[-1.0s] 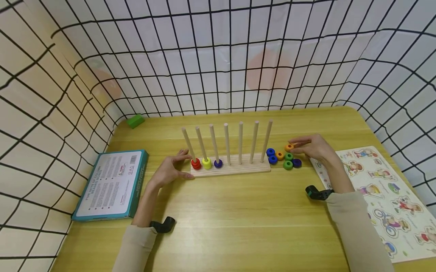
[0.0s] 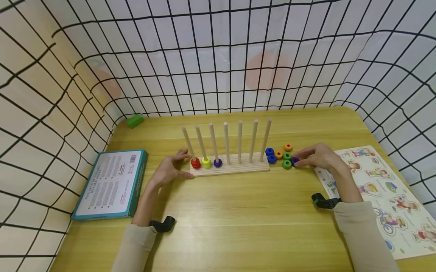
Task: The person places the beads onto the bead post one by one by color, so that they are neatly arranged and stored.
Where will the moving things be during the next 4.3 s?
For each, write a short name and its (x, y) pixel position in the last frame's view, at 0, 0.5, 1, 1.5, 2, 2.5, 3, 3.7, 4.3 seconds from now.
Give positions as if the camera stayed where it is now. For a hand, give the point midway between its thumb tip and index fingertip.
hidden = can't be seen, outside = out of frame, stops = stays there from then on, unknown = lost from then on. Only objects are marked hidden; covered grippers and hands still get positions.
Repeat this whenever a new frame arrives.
purple wooden bead: (295, 161) (297, 137) (250, 110) (214, 119) (212, 125) (212, 131) (218, 160) stops
right hand: (296, 160) (300, 136) (253, 110) (216, 119) (213, 126) (212, 127) (257, 109) (292, 144) (289, 145)

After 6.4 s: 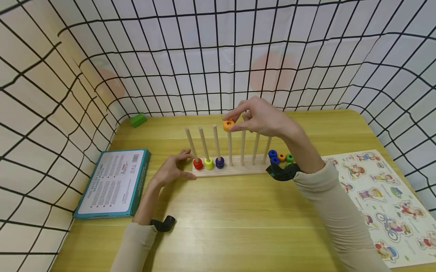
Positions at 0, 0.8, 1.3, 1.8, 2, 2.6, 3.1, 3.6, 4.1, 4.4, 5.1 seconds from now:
orange wooden bead: (229, 125) (231, 164) stops
orange wooden bead: (282, 157) (282, 157) (282, 157) (282, 157) (282, 156) (283, 156) (285, 148) (285, 118) (244, 114) (230, 122) (228, 129)
right hand: (230, 126) (248, 113) (285, 132) (286, 155) (284, 155) (282, 156) (285, 147) (287, 117) (247, 114) (231, 123) (231, 126)

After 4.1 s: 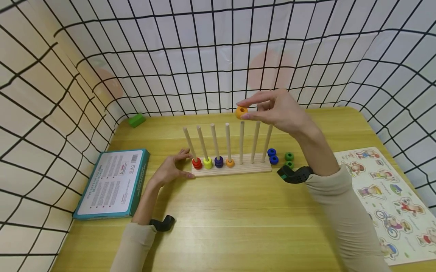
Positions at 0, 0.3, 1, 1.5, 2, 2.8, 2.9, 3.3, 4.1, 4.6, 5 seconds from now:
orange wooden bead: (242, 113) (228, 121) (227, 129) (230, 159) stops
green wooden bead: (290, 156) (290, 156) (290, 156) (290, 156) (290, 156) (286, 156) (286, 156) (286, 155) (282, 132) (256, 111) (245, 119)
right hand: (244, 113) (229, 122) (229, 125) (264, 119) (292, 148) (287, 155) (286, 155) (287, 155) (285, 131) (260, 113) (248, 121)

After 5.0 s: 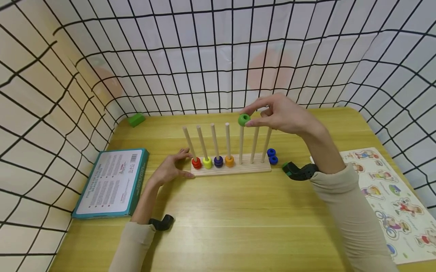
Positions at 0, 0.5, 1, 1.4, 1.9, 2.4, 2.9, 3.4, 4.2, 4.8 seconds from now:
green wooden bead: (245, 119) (242, 122) (241, 162) stops
green wooden bead: (285, 167) (285, 167) (285, 167) (285, 167) (285, 167) (288, 166) (287, 166) (293, 159) (272, 117) (244, 120)
right hand: (247, 121) (245, 124) (252, 117) (286, 120) (291, 157) (288, 165) (287, 165) (293, 157) (276, 118) (246, 121)

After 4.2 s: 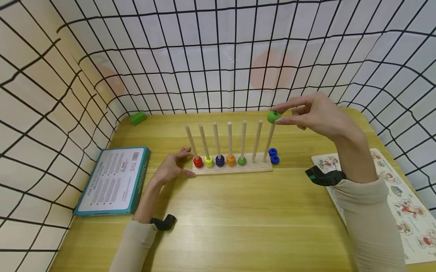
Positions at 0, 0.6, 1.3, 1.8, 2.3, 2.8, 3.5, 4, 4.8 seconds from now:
green wooden bead: (274, 117) (246, 119) (244, 126) (242, 158) stops
blue wooden bead: (273, 152) (273, 152) (273, 152) (273, 152) (273, 152) (273, 152) (275, 152) (281, 141) (264, 114)
right hand: (278, 118) (249, 120) (246, 124) (279, 110) (280, 146) (276, 150) (276, 151) (282, 140) (267, 113)

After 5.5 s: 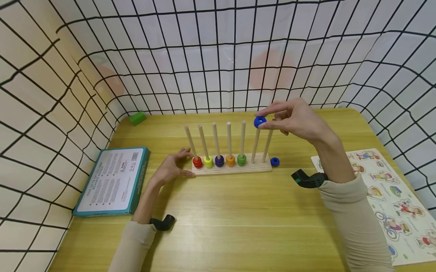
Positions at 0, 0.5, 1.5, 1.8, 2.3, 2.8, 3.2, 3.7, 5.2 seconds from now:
blue wooden bead: (260, 122) (252, 161) stops
blue wooden bead: (275, 162) (275, 162) (275, 162) (275, 161) (275, 160) (281, 142) (285, 117) (266, 115) (253, 157)
right hand: (262, 122) (281, 122) (277, 160) (276, 161) (277, 160) (284, 142) (288, 117) (269, 115) (270, 119)

